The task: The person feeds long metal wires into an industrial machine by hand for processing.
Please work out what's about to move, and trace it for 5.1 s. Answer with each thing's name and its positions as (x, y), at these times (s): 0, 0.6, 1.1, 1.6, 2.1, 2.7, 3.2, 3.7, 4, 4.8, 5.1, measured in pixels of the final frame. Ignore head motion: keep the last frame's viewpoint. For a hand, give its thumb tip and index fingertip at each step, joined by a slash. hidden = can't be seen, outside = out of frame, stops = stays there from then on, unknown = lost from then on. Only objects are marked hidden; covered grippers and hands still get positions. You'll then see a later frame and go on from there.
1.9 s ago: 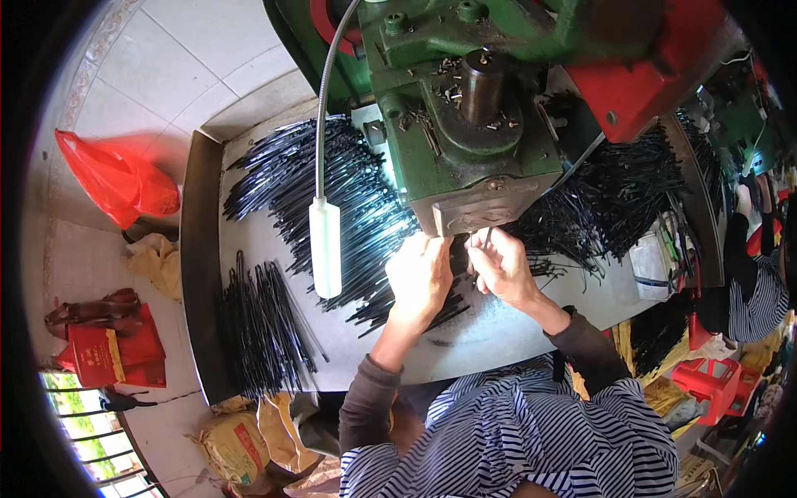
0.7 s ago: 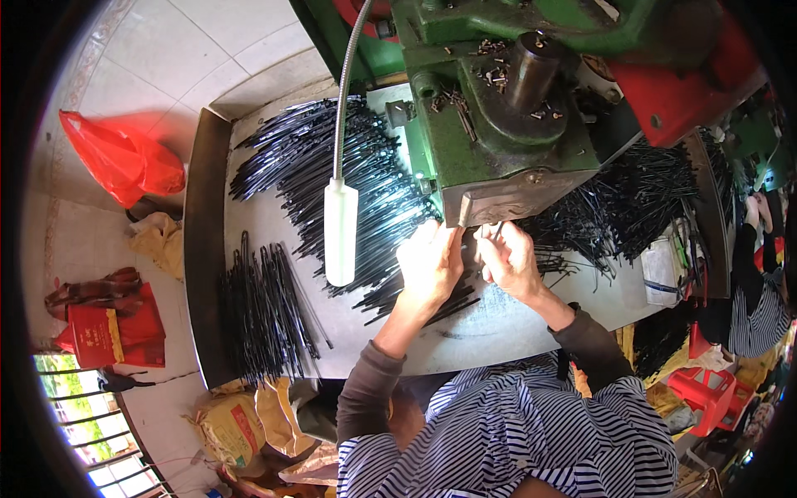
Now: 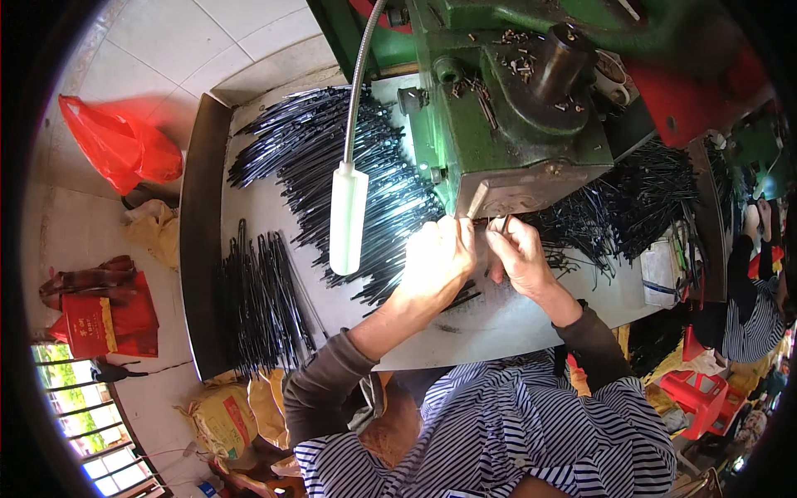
black folding metal rib assembly: (488, 224) (450, 248) (449, 251) (475, 225) (476, 226) (478, 223) (494, 217) (514, 306) (509, 336) (464, 315) (467, 296)
left hand: (454, 247)/(462, 218) (431, 268)/(441, 274) (419, 274)/(421, 279) (431, 207)/(437, 205) (429, 204)/(433, 205) (432, 205)/(438, 209) (437, 196)/(444, 206) (474, 276)/(477, 280) (490, 286)/(488, 294) (438, 255)/(447, 257) (469, 240)/(470, 242)
right hand: (488, 235)/(488, 240) (482, 241)/(472, 246) (477, 234)/(459, 237) (532, 199)/(517, 206) (533, 201)/(516, 201) (530, 203)/(515, 200) (633, 313)/(601, 331) (701, 319)/(688, 314) (670, 306)/(664, 298) (472, 266)/(476, 258) (485, 238)/(479, 238)

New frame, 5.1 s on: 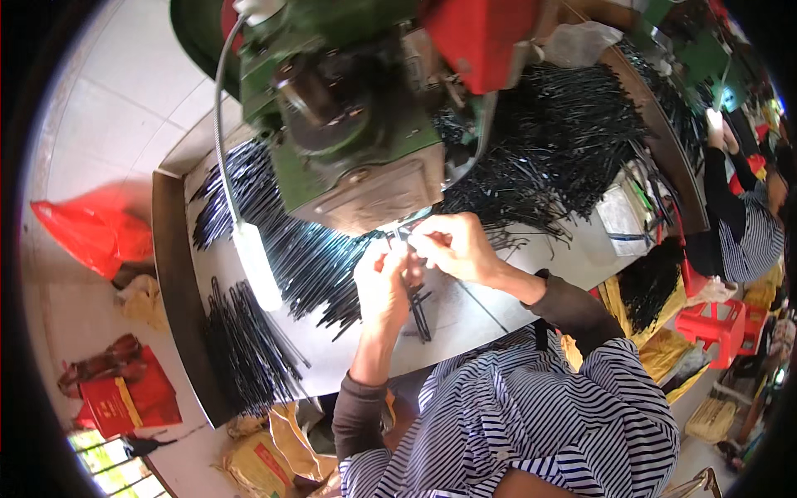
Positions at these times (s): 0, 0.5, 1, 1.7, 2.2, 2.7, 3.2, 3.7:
long thin black wire: (476, 300) (475, 296) (473, 295) (455, 297) (462, 301) (424, 315) (432, 305) (426, 308)
left hand: (402, 246)/(405, 247) (404, 241)/(397, 228) (409, 228)/(412, 222) (408, 221)/(404, 215) (408, 221)/(405, 216) (402, 215)/(408, 221) (404, 212)/(410, 217) (398, 216)/(403, 219)
right hand: (417, 240)/(413, 241) (416, 231)/(415, 233) (415, 216)/(412, 224) (414, 236)/(428, 264) (417, 231)/(420, 260) (465, 234)/(470, 238) (504, 257)/(501, 256) (491, 255)/(491, 251)

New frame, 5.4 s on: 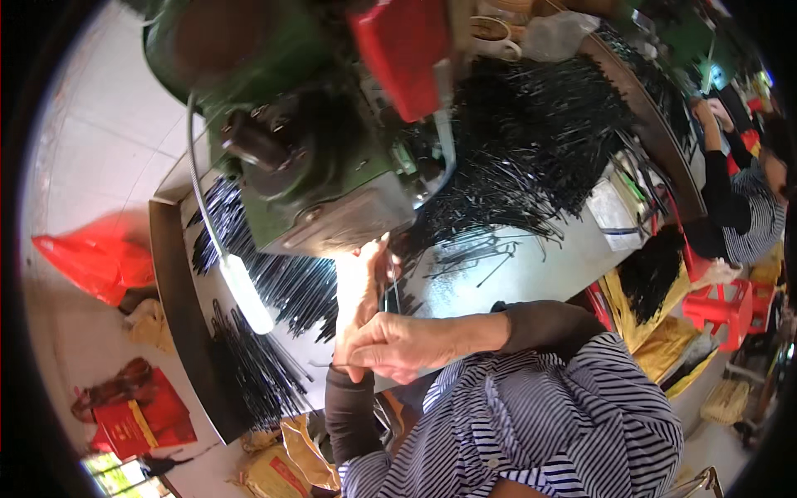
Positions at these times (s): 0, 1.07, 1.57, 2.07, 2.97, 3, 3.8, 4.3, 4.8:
black folding metal rib assembly: (394, 296) (349, 332) hidden hidden hidden hidden hidden hidden hidden
short black metal rib: hidden hidden hidden (398, 292) (389, 241) (390, 241) (409, 234) (414, 299) (451, 317)
left hand: (388, 232)/(392, 243) (330, 258)/(325, 262) (409, 326)/(403, 325) (396, 299)/(392, 291) (388, 255)/(387, 242) (388, 256)/(387, 243) (398, 254)/(397, 230) (352, 269)/(346, 264) (344, 269)/(342, 266)
right hand: (379, 326)/(375, 337) (475, 265)/(471, 281) (474, 272)/(462, 271) (453, 276)/(446, 271) (413, 252)/(409, 250) (413, 251)/(408, 250) (410, 228)/(403, 240) (416, 289)/(408, 291) (470, 308)/(467, 307)

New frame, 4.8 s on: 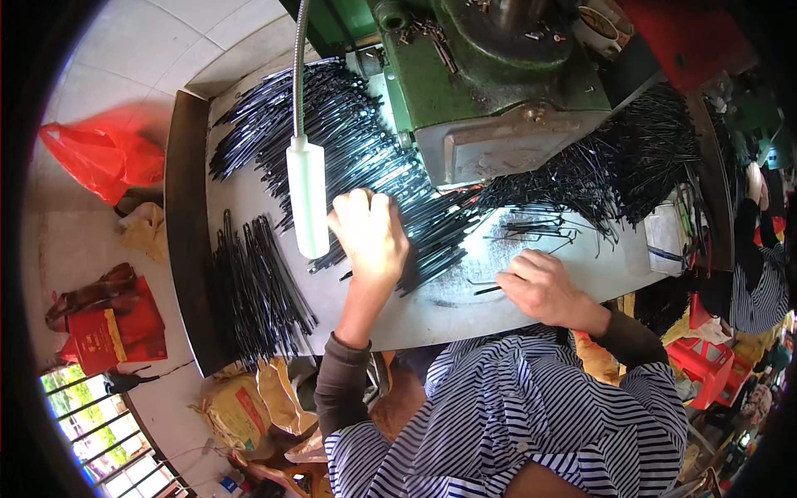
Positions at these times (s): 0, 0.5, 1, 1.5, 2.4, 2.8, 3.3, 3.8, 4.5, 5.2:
short black metal rib: (491, 289) (491, 261) (491, 213) (497, 201) (501, 196) (501, 197) (462, 226) hidden hidden hidden
black folding metal rib assembly: hidden hidden (446, 202) (454, 197) (459, 201) (472, 196) (440, 214) (433, 225) (473, 193) (475, 194)
left hand: (389, 211)/(390, 206) (392, 205)/(387, 196) (429, 202)/(439, 185) (446, 197)/(449, 193) (447, 200)/(448, 197) (450, 218)/(459, 189) (426, 233)/(431, 248) (406, 249)/(408, 255) (416, 181)/(425, 180) (409, 170)/(420, 173)
right hand: (512, 284)/(511, 282) (485, 266)/(488, 262) (473, 230)/(474, 231) (477, 215)/(477, 214) (480, 209)/(479, 208) (482, 205)/(477, 207) (480, 211)/(467, 215) (472, 197)/(452, 204) (533, 165)/(521, 175) (531, 167)/(522, 173)

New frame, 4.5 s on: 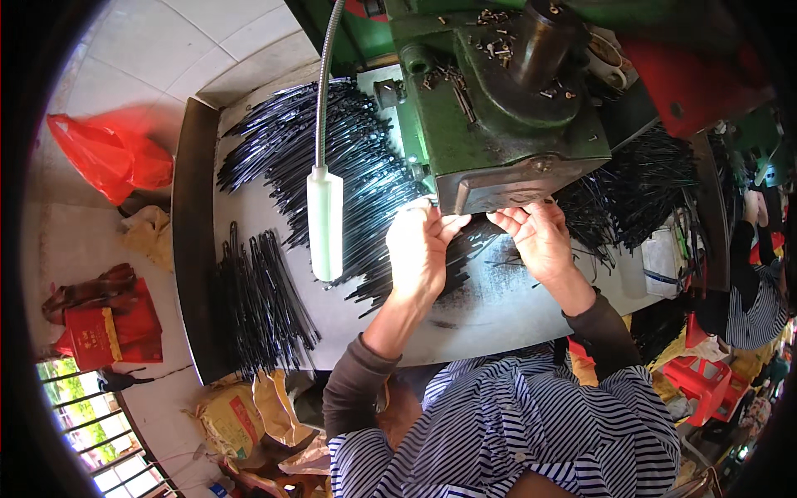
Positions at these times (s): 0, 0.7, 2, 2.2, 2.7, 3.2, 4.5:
black folding metal rib assembly: (478, 219) (480, 219) (496, 211) (505, 238) (521, 301) (472, 306) (461, 294)
left hand: (424, 205)/(432, 204) (417, 194)/(428, 198) (429, 189)/(434, 195) (427, 228)/(438, 228) (457, 263)/(467, 261) (453, 255)/(457, 256) (475, 222)/(473, 230)
right hand: (536, 193)/(525, 202) (534, 195)/(525, 200) (547, 205)/(525, 204) (578, 262)/(568, 259) (648, 200)/(649, 194) (574, 213)/(572, 208) (485, 218)/(479, 217)

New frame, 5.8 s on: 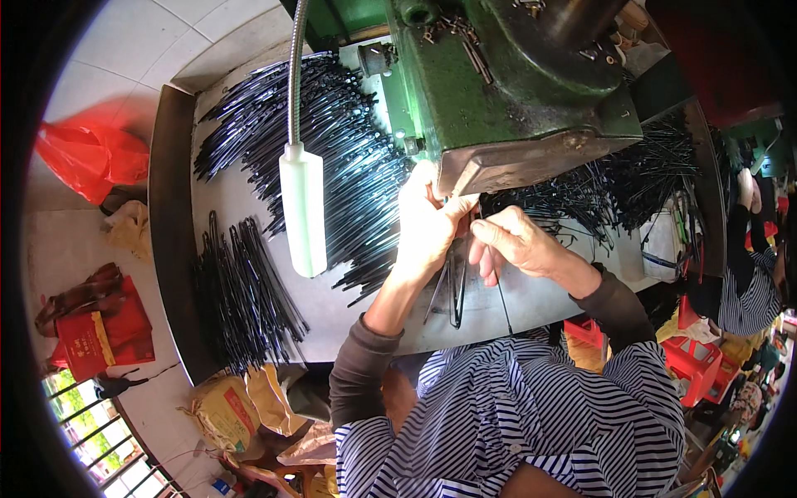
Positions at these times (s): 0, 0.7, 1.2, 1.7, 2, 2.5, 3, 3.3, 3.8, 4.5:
black folding metal rib assembly: (457, 276) (459, 275) (260, 273) (267, 278) stops
short black metal rib: hidden hidden hidden hidden (443, 218) (452, 197) (453, 197) (459, 198) (457, 200) (471, 200)
left hand: (474, 193)/(457, 182) (464, 190)/(468, 191) (283, 249)/(267, 233) (435, 285)/(437, 278) (444, 230)/(442, 223) (451, 198)/(447, 196) (452, 197)/(447, 202) (461, 196)/(456, 194) (460, 193)/(454, 194) (449, 212)/(453, 190)
right hand: (473, 225)/(477, 260) (478, 213)/(472, 260) (550, 263)/(554, 263) (517, 244)/(523, 243) (489, 244)/(494, 246) (473, 212)/(475, 210) (473, 211)/(474, 210) (479, 208)/(479, 206) (477, 209)/(478, 208) (477, 192)/(470, 198)

